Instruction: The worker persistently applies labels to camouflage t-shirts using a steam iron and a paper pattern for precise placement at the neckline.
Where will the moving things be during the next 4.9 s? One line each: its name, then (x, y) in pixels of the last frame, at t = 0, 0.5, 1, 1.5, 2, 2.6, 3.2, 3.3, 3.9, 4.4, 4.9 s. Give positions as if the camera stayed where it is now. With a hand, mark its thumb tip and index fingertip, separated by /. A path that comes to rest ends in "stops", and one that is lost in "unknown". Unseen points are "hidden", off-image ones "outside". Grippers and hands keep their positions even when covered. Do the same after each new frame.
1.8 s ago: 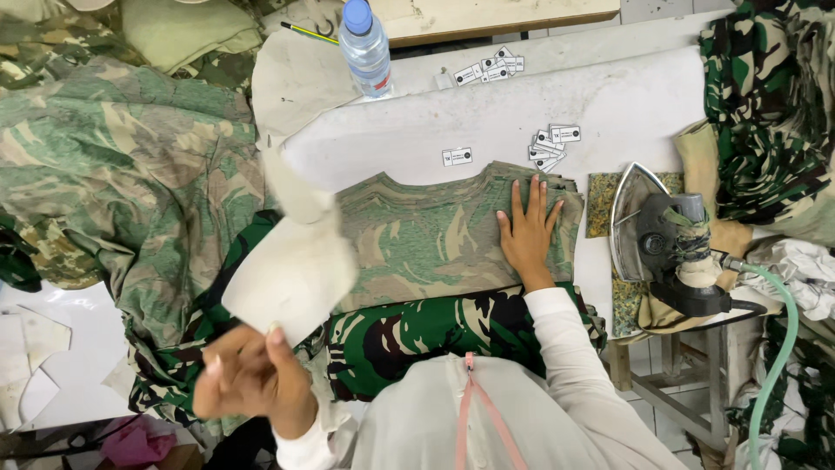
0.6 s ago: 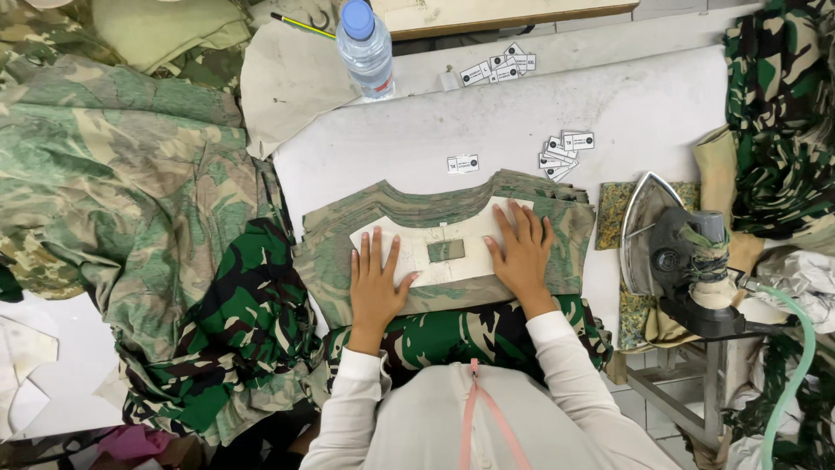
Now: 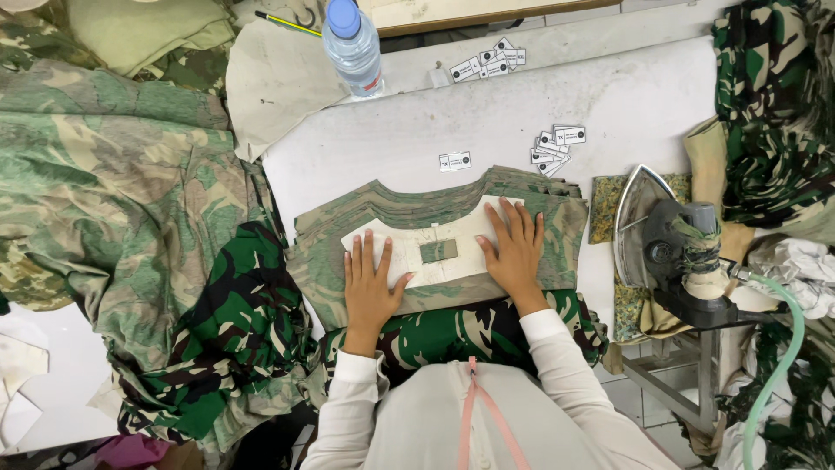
white paper neckline template: (437, 251) (416, 293) (427, 357) (421, 440) (397, 450) stops
steam iron with green hose: (671, 245) (671, 245) (671, 245) (671, 245) (671, 245) (671, 245) (671, 245) (671, 245) (637, 250) (488, 260) (459, 257)
small white label: (454, 161) (454, 161) (454, 161) (455, 159) (447, 172) (434, 252) (438, 256) (439, 258) (440, 258) (426, 260) (433, 261)
left hand: (413, 275)/(390, 239) (417, 278)/(392, 242) (419, 278)/(406, 241) (418, 281)/(406, 243) (414, 279)/(404, 243) (413, 282)/(419, 250) (416, 280)/(424, 256) (416, 280)/(426, 255) (408, 275)/(425, 253) (418, 280)/(425, 256) (377, 276)/(341, 260)
right hand: (477, 235)/(486, 207) (479, 235)/(489, 208) (477, 200)/(484, 177) (460, 168)/(456, 150) (452, 156)/(454, 152) (447, 250)/(451, 247) (443, 251)/(463, 239) (453, 250)/(472, 233) (646, 260)/(673, 236) (456, 275)/(474, 245) (424, 266)/(443, 243)

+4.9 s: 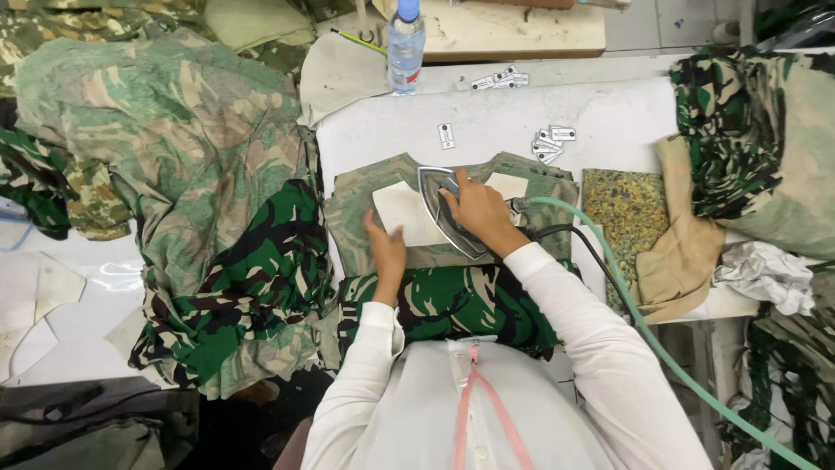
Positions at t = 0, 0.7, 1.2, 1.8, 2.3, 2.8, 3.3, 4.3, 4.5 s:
steam iron with green hose: (470, 213) (642, 215) stops
camouflage t-shirt panel: (454, 303) (454, 303) (465, 308) (465, 221) (456, 218) (448, 219) (450, 218) (440, 213) (443, 210)
left hand: (397, 228)/(368, 211) (350, 296)/(351, 282) (443, 343)/(430, 333) (359, 215)/(365, 206) (453, 207)/(452, 180) (392, 193)/(393, 181) (396, 184)/(395, 180) (366, 169)/(359, 152) (265, 234)/(227, 234)
right hand: (443, 195)/(459, 182) (597, 232)/(611, 208) (554, 314)/(552, 319) (566, 201)/(555, 188) (472, 192)/(470, 168) (491, 184)/(495, 160) (503, 170)/(502, 175) (484, 199)/(485, 183) (433, 220)/(427, 198)

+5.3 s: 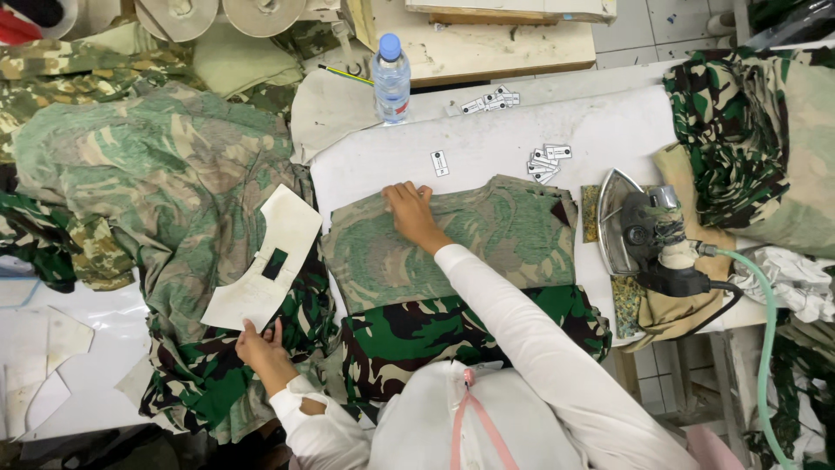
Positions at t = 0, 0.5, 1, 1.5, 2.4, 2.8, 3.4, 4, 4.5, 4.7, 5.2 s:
white paper neckline template: (271, 262) (331, 243) (446, 237) (447, 230) (444, 221) (441, 217) (440, 209) (439, 215) (451, 235) stops
camouflage t-shirt panel: (450, 248) (447, 269) stops
left hand: (247, 321)/(245, 331) (302, 291)/(304, 284) (389, 254)/(392, 259) (423, 247)/(415, 220) (429, 250)/(413, 225) (426, 255)/(412, 225) (426, 251)/(412, 223) (426, 257)/(411, 228) (420, 254)/(406, 221) stops
right hand: (390, 206)/(385, 196) (489, 215)/(490, 190) (497, 227)/(503, 202) (482, 222)/(490, 209) (479, 220)/(489, 208) (476, 223)/(489, 210) (473, 224)/(489, 211) (473, 225)/(490, 211) (545, 340)/(525, 319) (581, 428)/(564, 402) (507, 271)/(506, 264)

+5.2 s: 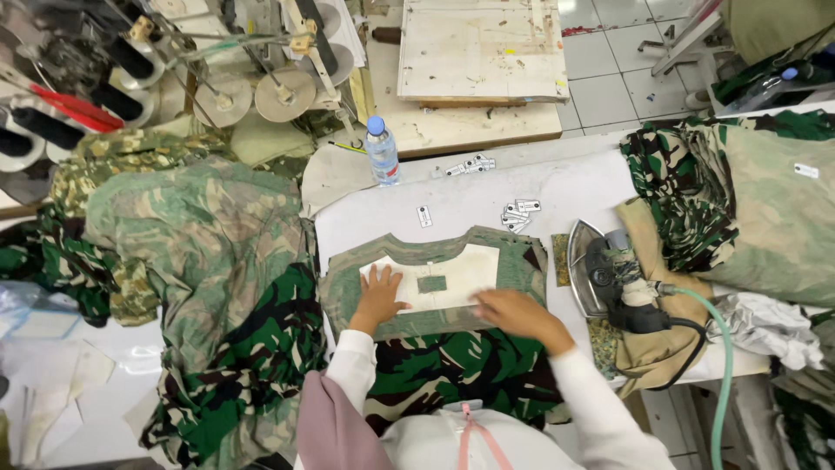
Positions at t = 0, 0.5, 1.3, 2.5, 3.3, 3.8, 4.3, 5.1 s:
white paper neckline template: (431, 283) (431, 281) (390, 304) (390, 304) (390, 304) (232, 342) (236, 334) (236, 334)
steam iron with green hose: (614, 278) (614, 278) (614, 278) (505, 283) (458, 295) (608, 284) (617, 284) (617, 284)
small white label: (424, 217) (415, 222) (431, 288) stops
left hand: (408, 307)/(400, 276) (409, 307)/(401, 272) (407, 311)/(417, 293) (407, 312)/(416, 294) (375, 297)/(344, 284) (276, 416)/(244, 381) unknown
right hand: (477, 312)/(477, 307) (417, 230)/(423, 218) (438, 286)/(443, 272) (493, 276)/(494, 249) (428, 280)/(439, 266) (589, 251)/(614, 237) (501, 413)/(497, 389) (549, 385)/(533, 373)

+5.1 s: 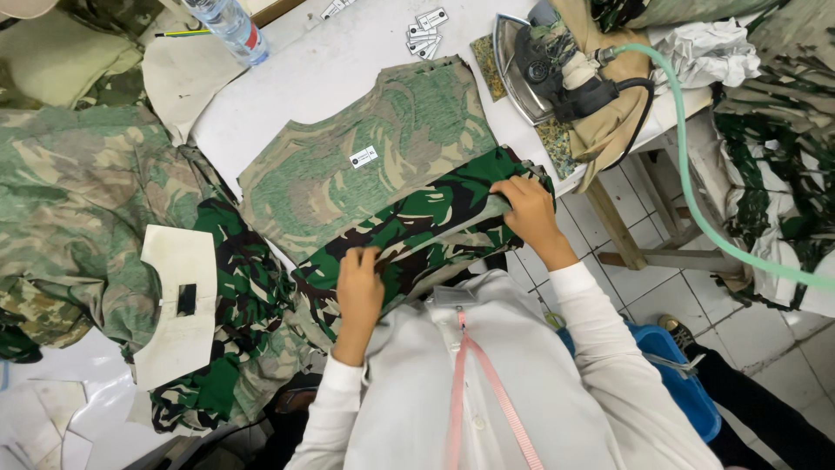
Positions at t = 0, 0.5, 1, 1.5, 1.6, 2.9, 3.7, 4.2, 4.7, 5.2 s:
white paper neckline template: (183, 300) (183, 300) (183, 300) (183, 300) (183, 300) (138, 295) (357, 146) stops
camouflage t-shirt panel: (431, 231) (400, 219) (361, 157) (358, 157) (362, 160) (359, 160) (379, 183) stops
left hand: (370, 272)/(377, 254) (288, 274)/(293, 264) (264, 169)/(259, 160) (307, 177)/(281, 159) (316, 188)/(276, 170) (156, 324)/(166, 336) (328, 167)/(306, 146) (345, 171)/(322, 149) stops
right hand: (512, 199)/(493, 194) (506, 144)/(485, 142) (410, 82)/(407, 58) (381, 100)/(378, 64) (329, 136)/(319, 116) (364, 160)/(346, 142) (383, 123)/(377, 95) stops

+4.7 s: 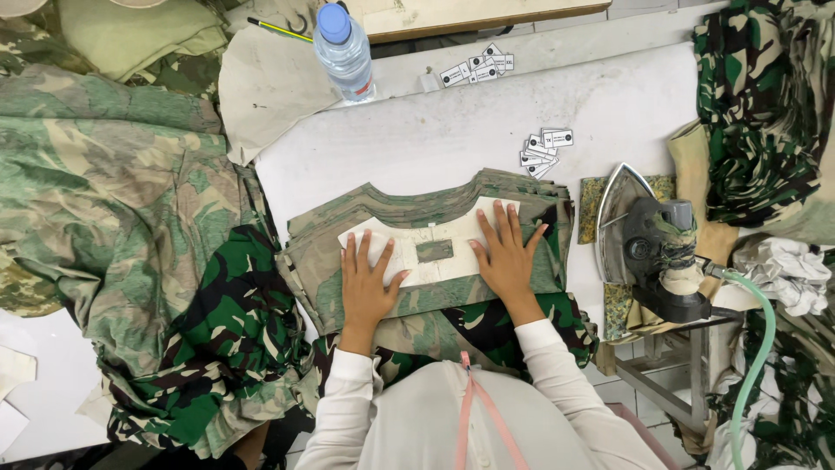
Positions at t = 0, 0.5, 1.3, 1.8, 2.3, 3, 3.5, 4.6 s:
small white label: hidden hidden hidden (514, 148) (503, 137) (490, 136) (489, 131) (437, 248)
left hand: (410, 273)/(393, 241) (410, 274)/(394, 242) (411, 276)/(406, 243) (408, 273)/(404, 240) (407, 273)/(403, 240) (408, 274)/(403, 241) (408, 273)/(403, 240) (408, 271)/(423, 247)
right hand: (471, 241)/(477, 212) (473, 241)/(478, 212) (543, 139)/(556, 124) (517, 157)/(523, 138) (508, 145)/(508, 123) (495, 140)/(498, 118) (496, 135)/(502, 126) (474, 234)/(483, 223)

